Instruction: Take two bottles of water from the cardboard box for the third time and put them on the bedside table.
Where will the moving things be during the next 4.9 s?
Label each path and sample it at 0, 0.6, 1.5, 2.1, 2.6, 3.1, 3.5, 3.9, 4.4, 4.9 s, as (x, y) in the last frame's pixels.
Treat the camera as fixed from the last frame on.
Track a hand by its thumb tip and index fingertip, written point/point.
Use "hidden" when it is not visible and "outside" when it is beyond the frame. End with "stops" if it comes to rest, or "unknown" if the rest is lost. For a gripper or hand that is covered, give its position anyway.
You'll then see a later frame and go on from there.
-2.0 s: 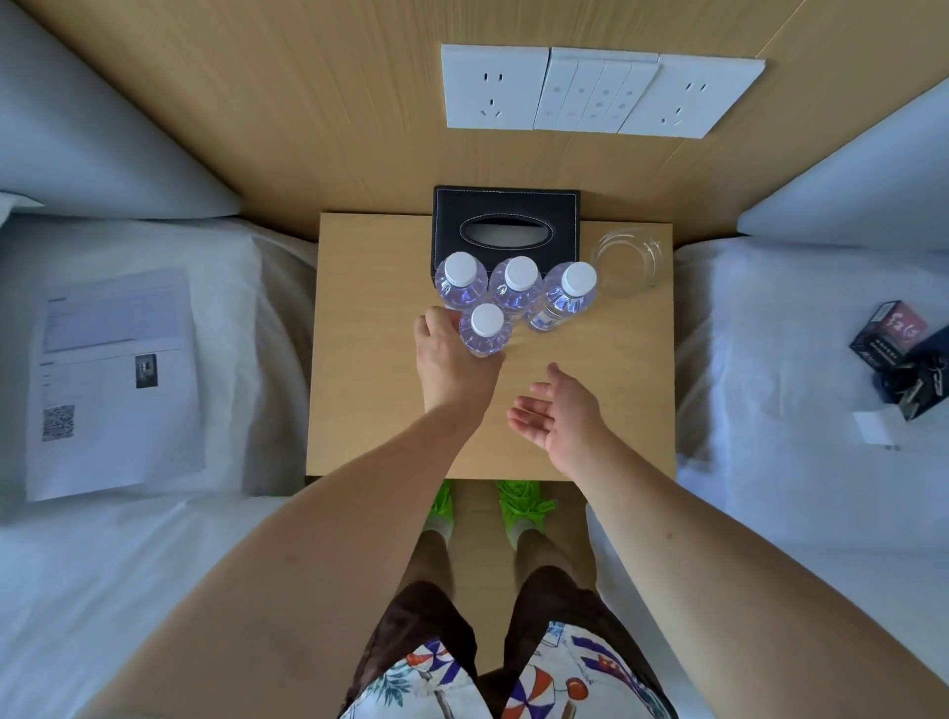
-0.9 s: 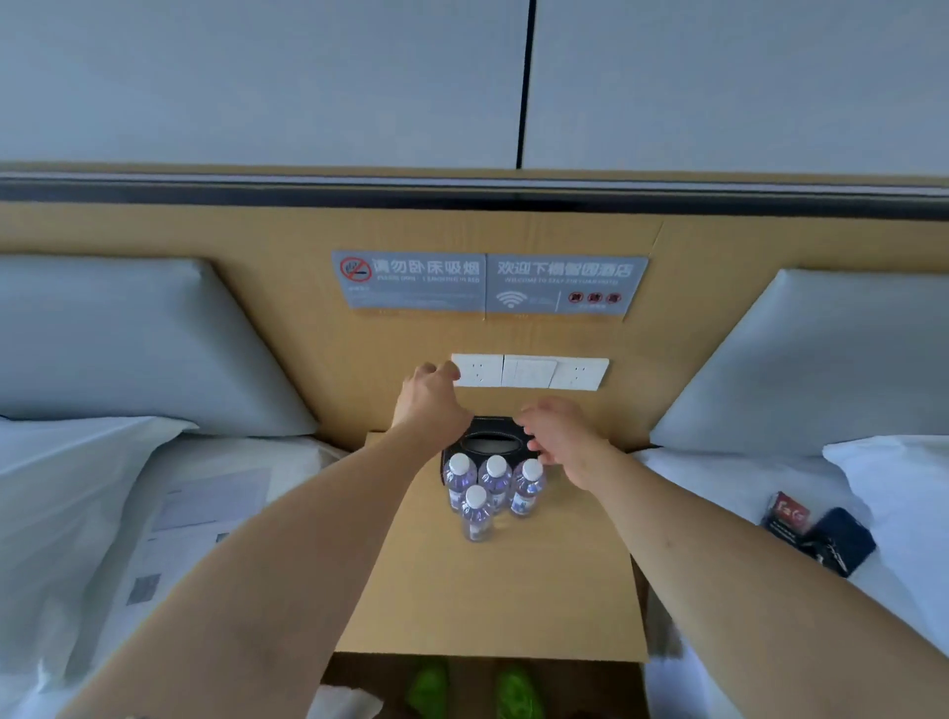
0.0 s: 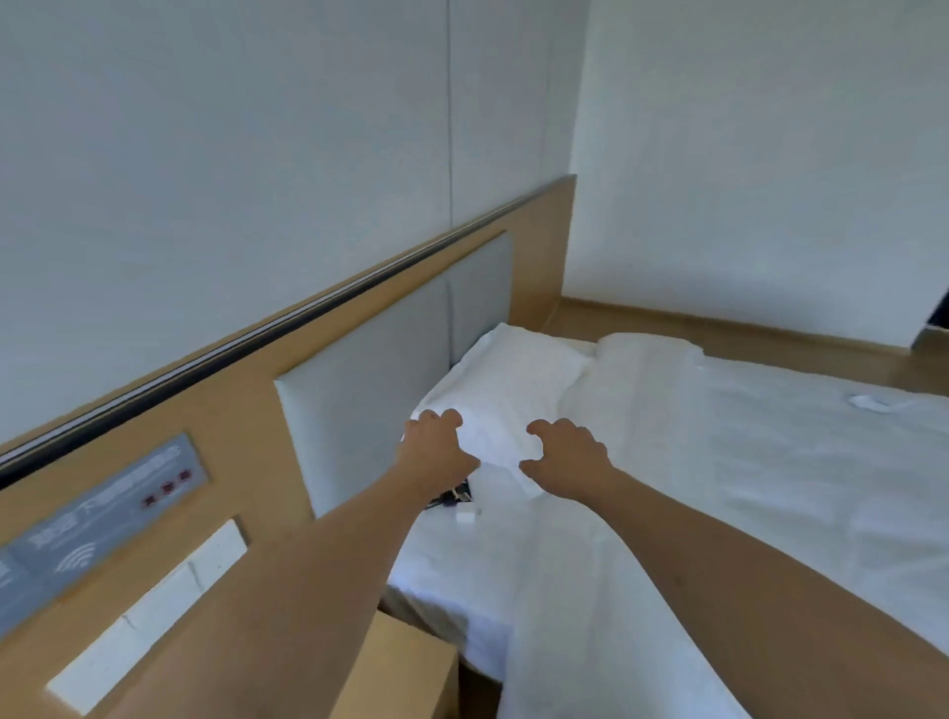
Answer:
left hand: (468, 457)/(454, 420) outside unknown
right hand: (524, 460)/(529, 426) outside unknown

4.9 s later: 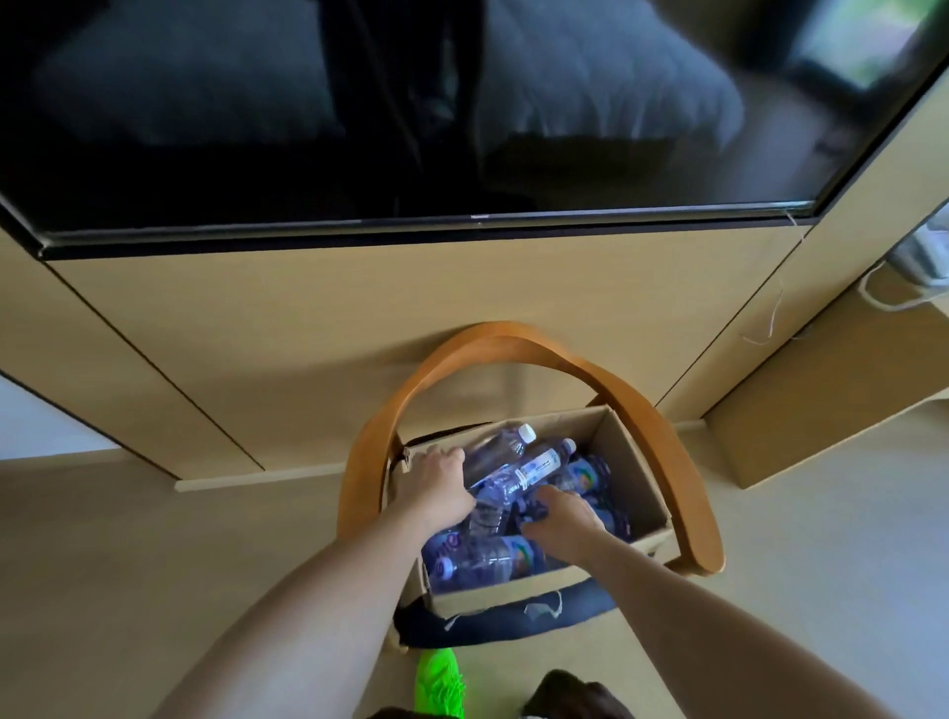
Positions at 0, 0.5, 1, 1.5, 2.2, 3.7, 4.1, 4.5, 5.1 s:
clear water bottle with white cap: (489, 455) (489, 455) (489, 459) (492, 461) (509, 468) (900, 568) outside hidden hidden
clear water bottle with white cap: (526, 473) (526, 473) (534, 472) (537, 472) (539, 481) outside hidden hidden hidden
left hand: (470, 494)/(463, 468) (497, 483)/(477, 443) (494, 498)/(477, 449) (487, 504)/(477, 452) (504, 493)/(497, 457) outside unknown
right hand: (523, 525)/(530, 508) (520, 463)/(530, 480) (528, 451)/(548, 477) (530, 454)/(550, 475) (532, 475)/(544, 472) outside unknown

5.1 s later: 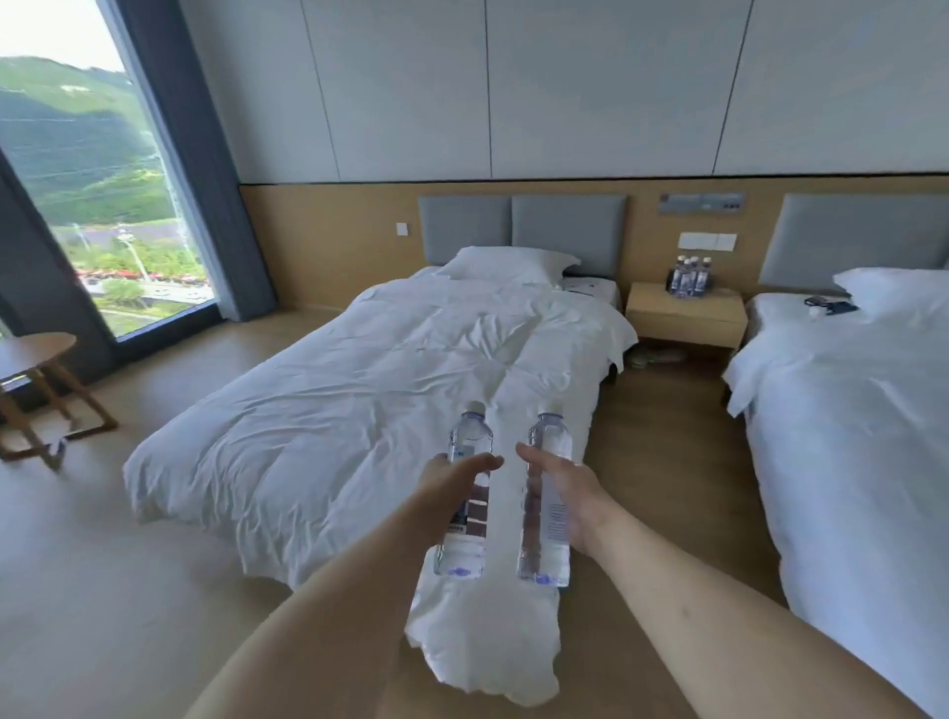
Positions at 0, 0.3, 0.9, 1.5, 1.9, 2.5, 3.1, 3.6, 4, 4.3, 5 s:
clear water bottle with white cap: (466, 494) (549, 441) (682, 366) (706, 322) (698, 294) (696, 263) (691, 253) (685, 256) (686, 265) (689, 269) (695, 282)
clear water bottle with white cap: (546, 498) (620, 456) (751, 380) (755, 331) (742, 300) (740, 265) (720, 256) (706, 251) (708, 261) (706, 267) (700, 273)
left hand: (506, 468)/(491, 477) (588, 419)/(567, 426) (719, 344)/(695, 352) (735, 302)/(716, 309) (720, 277)/(704, 283) (715, 250)/(702, 257) (705, 234)/(694, 249) (693, 252)/(684, 251) (693, 264)/(684, 260) (693, 270)/(684, 266) (696, 281)/(690, 278)
right hand: (509, 448)/(513, 469) (595, 410)/(596, 433) (732, 338)/(728, 364) (746, 297)/(742, 320) (735, 271)/(732, 293) (746, 240)/(730, 258) (719, 234)/(713, 252) (704, 238)/(710, 246) (703, 252)/(712, 258) (700, 260)/(709, 264) (696, 268)/(706, 271)

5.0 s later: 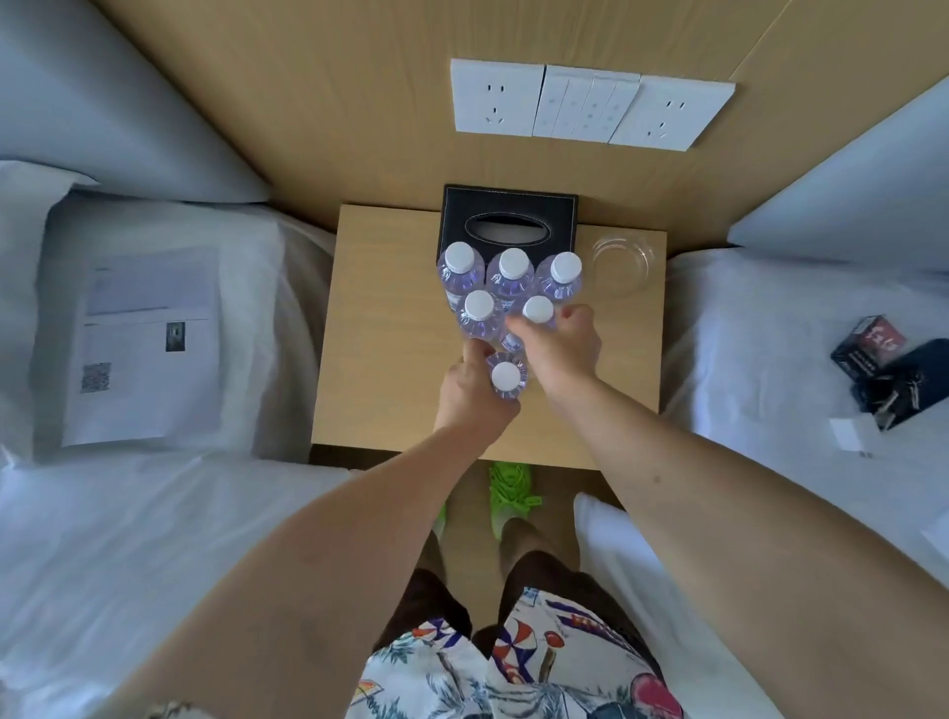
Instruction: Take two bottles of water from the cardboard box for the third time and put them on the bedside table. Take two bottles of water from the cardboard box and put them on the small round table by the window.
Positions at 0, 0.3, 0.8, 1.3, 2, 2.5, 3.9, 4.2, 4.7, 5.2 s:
left hand: (506, 398)/(489, 360) (501, 387)/(481, 356) (504, 385)/(474, 354) (454, 340)/(446, 299) (687, 161)/(723, 71) outside outside unknown
right hand: (512, 313)/(552, 312) (504, 320)/(544, 314) (509, 320)/(546, 322) (546, 313)/(554, 297) (747, 216)/(801, 177) outside outside outside outside unknown

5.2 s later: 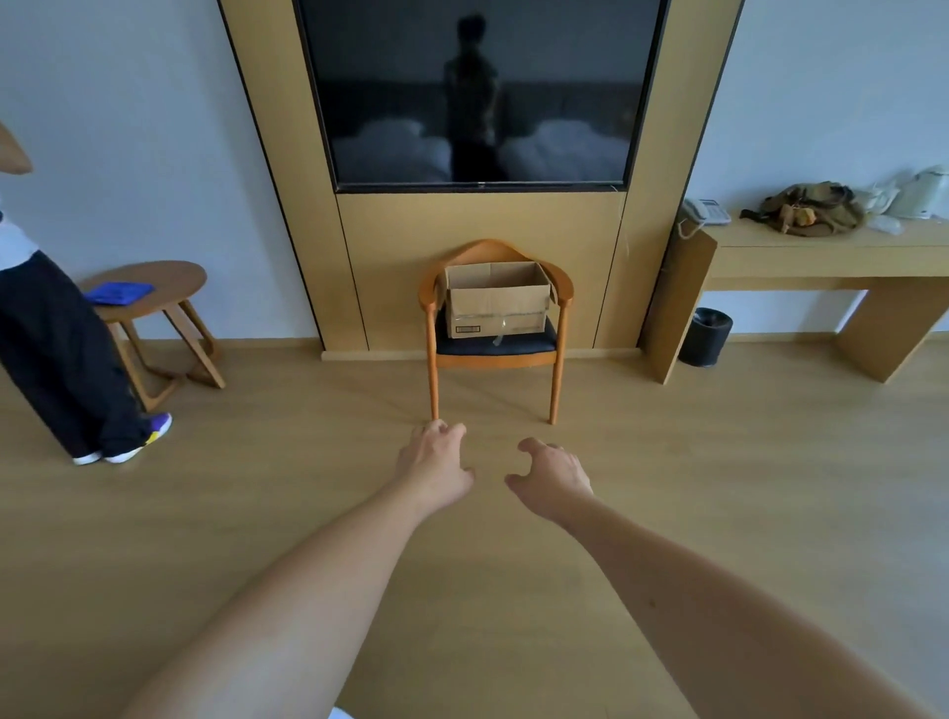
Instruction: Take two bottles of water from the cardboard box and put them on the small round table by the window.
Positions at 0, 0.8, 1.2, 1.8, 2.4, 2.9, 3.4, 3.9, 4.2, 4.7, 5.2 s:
Ganten water bottle with purple cap: hidden hidden hidden (479, 297) (479, 297) (479, 297) (475, 305) (489, 280) (499, 290) (509, 306) (498, 273)
purple-capped water bottle with colorful label: hidden hidden hidden (517, 303) (517, 303) (517, 303) (520, 309) (510, 282) (511, 282) (514, 292) (525, 273)
left hand: (475, 466)/(463, 431) (454, 313)/(447, 300) (468, 285)/(464, 277) (480, 270)/(476, 267) (480, 273)/(476, 273) (485, 298)/(485, 299) (486, 305)/(483, 307) (488, 275)/(491, 274) (495, 287)/(496, 290) (510, 308)/(503, 310) (498, 271)/(493, 279)
right hand: (509, 476)/(521, 442) (467, 328)/(478, 318) (476, 296)/(483, 290) (491, 280)/(497, 281) (500, 278)/(509, 282) (513, 296)/(517, 297) (516, 311)/(516, 305) (511, 285)/(519, 282) (515, 285)/(522, 280) (514, 294)/(524, 292) (516, 266)/(524, 275)

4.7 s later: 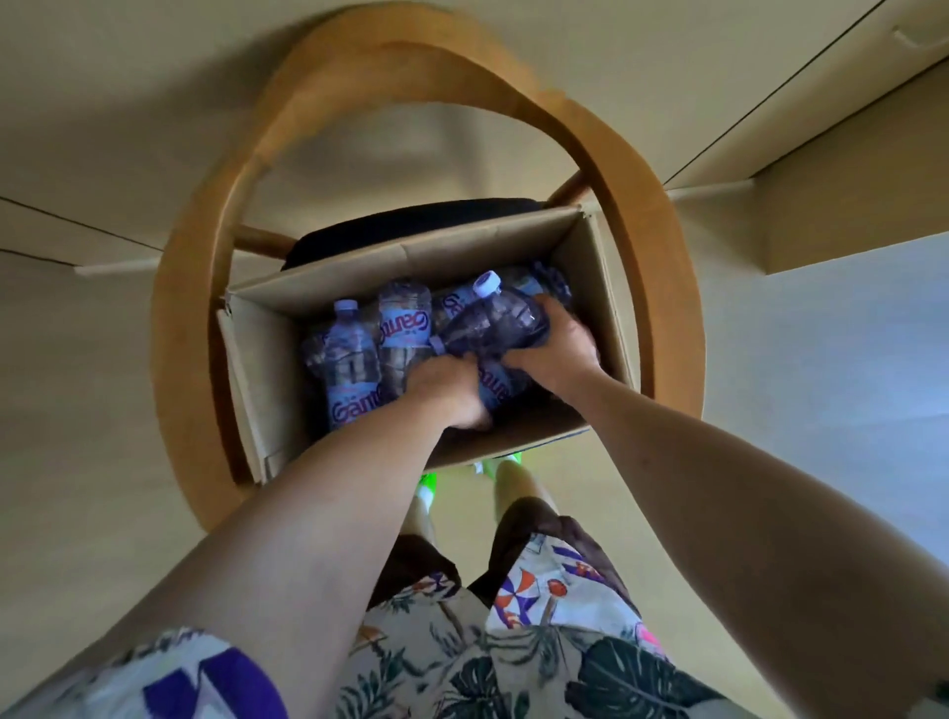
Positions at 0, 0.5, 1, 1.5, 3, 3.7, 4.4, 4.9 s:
Ganten water bottle with purple cap: (486, 385) (438, 378) (658, 302) hidden outside outside outside outside
purple-capped water bottle with colorful label: (497, 322) (542, 331) (818, 379) hidden outside outside outside outside
left hand: (490, 424)/(468, 370) (441, 407)/(424, 362) (885, 311)/(723, 254) unknown
right hand: (501, 357)/(531, 299) (508, 321)/(536, 291) (928, 265)/(862, 309) unknown

